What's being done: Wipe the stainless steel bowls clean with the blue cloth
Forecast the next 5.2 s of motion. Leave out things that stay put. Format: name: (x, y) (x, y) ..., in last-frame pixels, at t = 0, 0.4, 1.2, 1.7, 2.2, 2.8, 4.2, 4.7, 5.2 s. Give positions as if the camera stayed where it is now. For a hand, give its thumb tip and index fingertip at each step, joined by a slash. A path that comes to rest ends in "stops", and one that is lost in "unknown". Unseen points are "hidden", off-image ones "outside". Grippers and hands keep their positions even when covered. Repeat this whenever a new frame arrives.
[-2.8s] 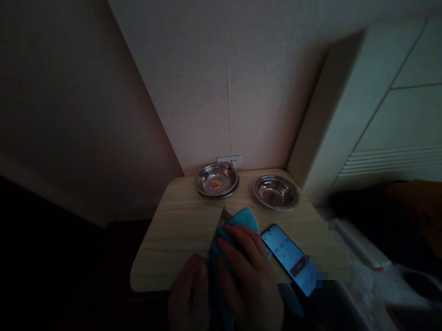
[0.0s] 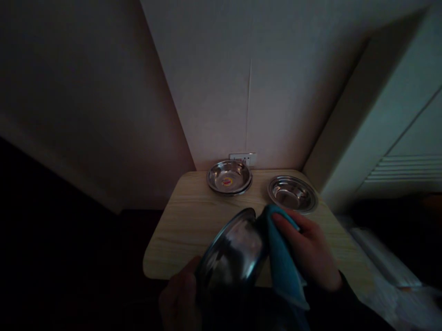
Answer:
stainless steel bowl: (231, 257) (234, 247) (233, 222) (232, 223) (229, 229) (231, 234) (228, 230) (229, 235) (228, 230)
blue cloth: (282, 257) (272, 260) (255, 237) (256, 231) (253, 231) (249, 238) (251, 218) (252, 216) (247, 228)
left hand: (190, 270)/(201, 267) (200, 258)/(219, 265) (235, 244)/(238, 246) (236, 256)/(242, 241) (228, 249)/(233, 241) (216, 238)/(223, 241) (210, 237)/(213, 246) (209, 237)/(213, 244) (210, 230)/(213, 243)
right hand: (271, 215)/(263, 215) (260, 219)/(251, 214) (253, 217)/(248, 206) (253, 233)/(248, 221) (241, 255)/(235, 240) (244, 215)/(236, 206) (225, 241)/(218, 228) (227, 235)/(219, 223) (218, 269)/(207, 257)

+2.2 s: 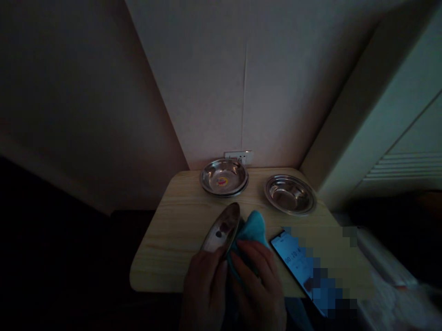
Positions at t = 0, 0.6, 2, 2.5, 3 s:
blue cloth: (249, 239) (244, 250) (246, 228) (247, 226) (242, 239)
left hand: (221, 260)/(227, 251) (207, 250)/(216, 252) (201, 249)/(204, 257) (199, 250)/(205, 254) (199, 242)/(204, 255)
right hand: (235, 267)/(229, 251) (238, 223)/(230, 212) (216, 257)/(208, 242) (219, 248)/(209, 235) (207, 292)/(195, 277)

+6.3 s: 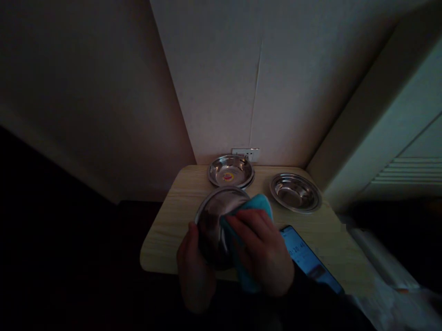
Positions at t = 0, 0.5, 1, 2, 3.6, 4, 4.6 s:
blue cloth: (249, 234) (249, 237) (248, 238) (248, 237) (249, 248) (249, 244) (250, 239)
right hand: (229, 239)/(221, 227) (233, 237)/(225, 228) (236, 234)/(229, 225) (237, 233)/(230, 227) (237, 225)/(231, 215) (227, 271)/(216, 262) (234, 262)/(223, 256)

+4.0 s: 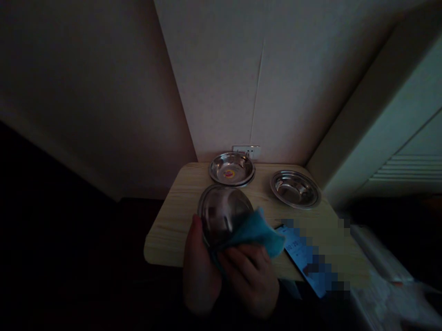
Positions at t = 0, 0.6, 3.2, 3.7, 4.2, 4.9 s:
blue cloth: (252, 234) (253, 229) (253, 233) (262, 224) (258, 220) (258, 219)
right hand: (231, 259)/(220, 250) (238, 250)/(227, 245) (235, 215)/(230, 212) (254, 194)/(247, 196) (252, 191)/(243, 190) (256, 195)/(246, 184)

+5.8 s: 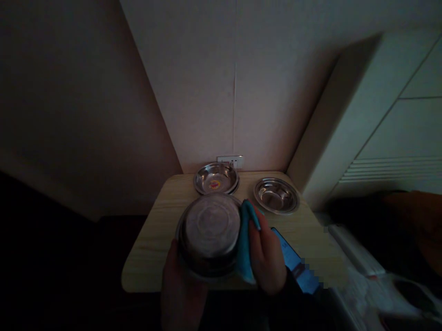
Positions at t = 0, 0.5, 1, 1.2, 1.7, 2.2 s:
blue cloth: (246, 241) (236, 255) (244, 230) (234, 229) (232, 231) (213, 243)
right hand: (246, 237)/(245, 209) (241, 256)/(240, 228) (233, 261)/(217, 252) (215, 265)/(201, 251) (219, 264)/(204, 252) (211, 242)/(201, 222)

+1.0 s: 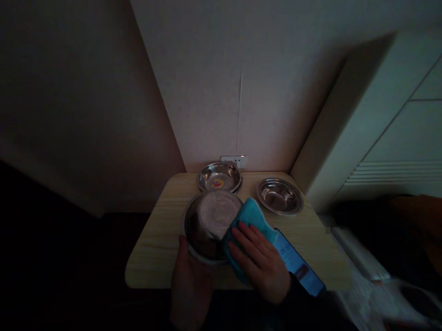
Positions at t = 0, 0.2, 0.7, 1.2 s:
blue cloth: (247, 230) (238, 228) (235, 230) (217, 241)
left hand: (193, 235)/(202, 221) (197, 238)/(205, 224) (199, 239)/(207, 226) (193, 242)/(203, 243)
right hand: (236, 260)/(220, 250) (219, 263)/(204, 249) (223, 262)/(208, 250) (215, 241)/(205, 221)

